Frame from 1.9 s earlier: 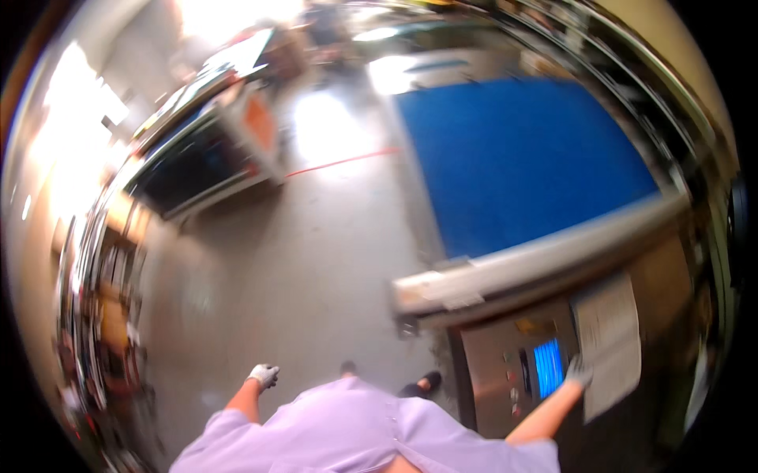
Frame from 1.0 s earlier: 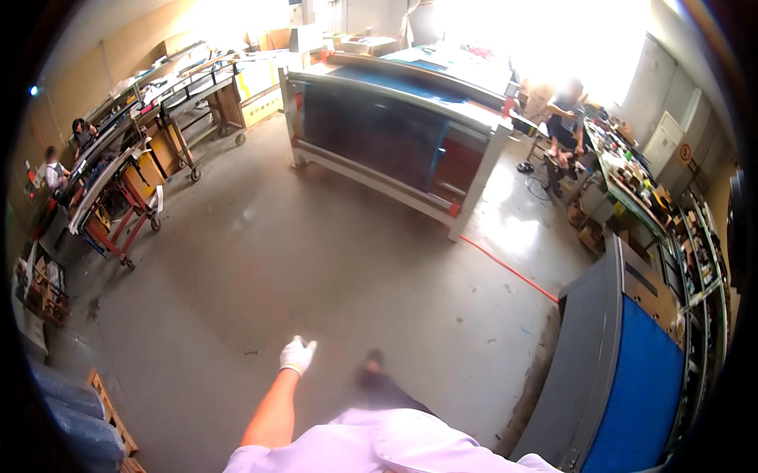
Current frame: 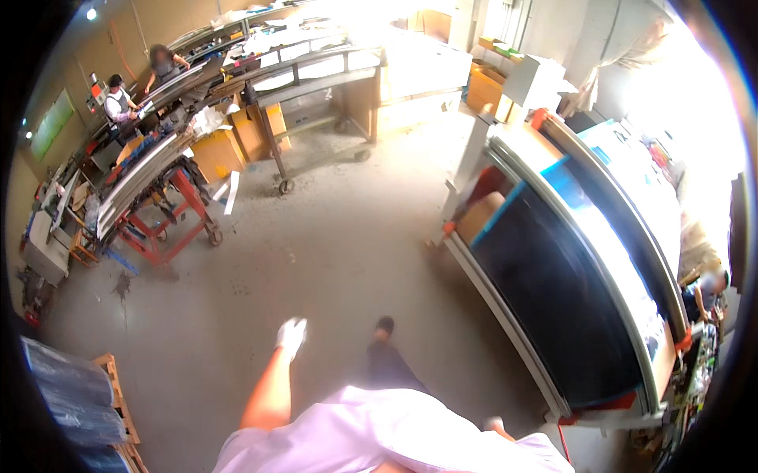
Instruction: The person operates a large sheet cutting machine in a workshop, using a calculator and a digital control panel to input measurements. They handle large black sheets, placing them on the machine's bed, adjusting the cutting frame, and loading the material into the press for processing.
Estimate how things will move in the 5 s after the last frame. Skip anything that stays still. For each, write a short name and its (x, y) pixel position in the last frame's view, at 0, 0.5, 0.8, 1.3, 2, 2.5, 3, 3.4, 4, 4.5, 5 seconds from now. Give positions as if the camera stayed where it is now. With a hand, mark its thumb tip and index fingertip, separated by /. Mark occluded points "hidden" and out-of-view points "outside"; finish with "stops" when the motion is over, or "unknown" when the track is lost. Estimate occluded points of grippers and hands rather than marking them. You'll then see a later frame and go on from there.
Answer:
large black sheet with blue edges: hidden hidden hidden (621, 179) (621, 179) (628, 179) (637, 188) (646, 174) (640, 170) (633, 176) (632, 153)
left hand: (312, 326)/(309, 328) (293, 283)/(287, 289) (318, 214)/(312, 218) (422, 97)/(420, 100) (498, 106)/(497, 106) (607, 152)/(607, 156) (623, 155)/(624, 159) (632, 149)/(632, 159) (624, 157)/(625, 159) (628, 150)/(628, 145) (638, 138)/(637, 139)
right hand: (484, 429)/(485, 428) (425, 211)/(429, 212) (427, 149)/(431, 152) (485, 140)/(488, 143) (569, 140)/(569, 143) (589, 167)/(596, 174) (590, 167)/(598, 170) (611, 155)/(609, 155) (618, 155)/(618, 160) (620, 203)/(617, 210) (619, 164)/(619, 165)

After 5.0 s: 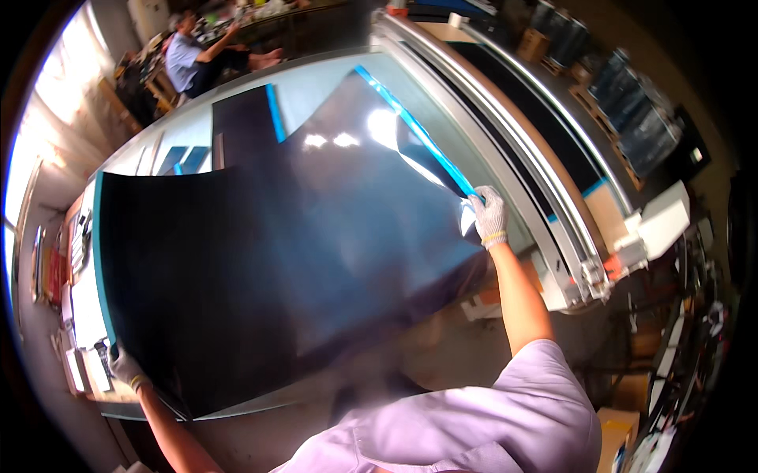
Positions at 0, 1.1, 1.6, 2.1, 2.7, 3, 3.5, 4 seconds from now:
large black sheet with blue edges: (290, 254) (636, 416) (645, 371) (671, 300) (647, 193) (628, 148) (579, 93) (524, 40)
left hand: (117, 337)/(114, 340) (675, 339)/(673, 323) (668, 312)/(665, 307) (678, 248)/(675, 246) (640, 145)/(637, 146) (614, 104)/(610, 105) (563, 55)/(560, 55) (498, 9)/(497, 10)
right hand: (473, 197)/(476, 195) outside (647, 418)/(646, 418) (683, 340)/(682, 341) (683, 219)/(682, 220) (668, 171)/(668, 173) (616, 92)/(616, 93) (562, 27)/(562, 29)

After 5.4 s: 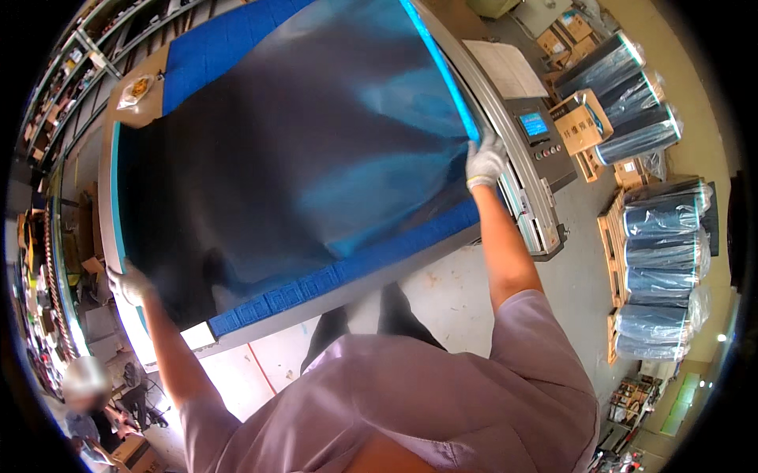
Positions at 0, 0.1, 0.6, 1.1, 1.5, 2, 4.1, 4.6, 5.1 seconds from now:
large black sheet with blue edges: (290, 166) (294, 166) (331, 155) (321, 167) (299, 192) (292, 198) (409, 147) (437, 157) (441, 160)
left hand: (127, 256)/(115, 261) (167, 249)/(147, 242) (306, 248)/(277, 227) (301, 254)/(271, 249) (253, 304)/(224, 307) (251, 308)/(222, 311) (438, 226)/(425, 213) (436, 227)/(422, 216) unknown
right hand: (472, 142)/(487, 130) (442, 157)/(455, 140) (453, 171)/(466, 156) (428, 212)/(427, 188) (418, 216)/(415, 193) (418, 215)/(417, 191) (511, 193)/(506, 175) (516, 193)/(510, 179) (515, 190)/(512, 183)

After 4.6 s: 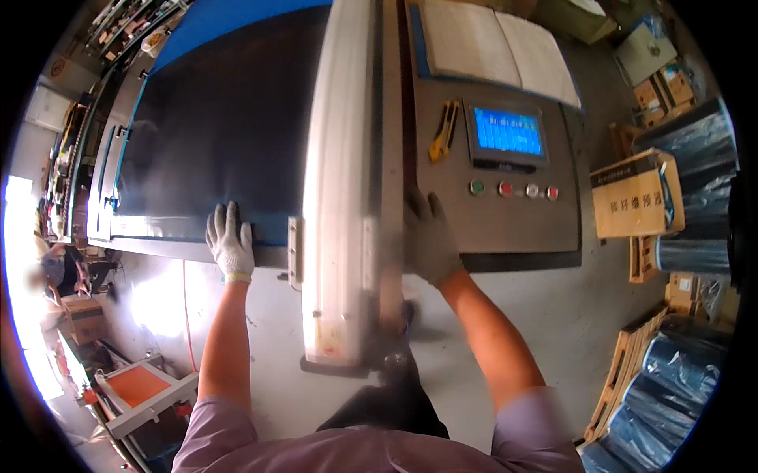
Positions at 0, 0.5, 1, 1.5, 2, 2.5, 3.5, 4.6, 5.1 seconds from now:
large black sheet with blue edges: (219, 132) (220, 136) (221, 141) (222, 145) (212, 121) (213, 116) (224, 116) (219, 123) (216, 126)
right hand: (398, 234)/(392, 204) (395, 228)/(392, 212) (392, 243)/(392, 220) (397, 236)/(392, 213) (401, 240)/(404, 211) (394, 246)/(395, 218) (396, 252)/(391, 224) (497, 138)/(495, 122) (510, 149)/(504, 132)

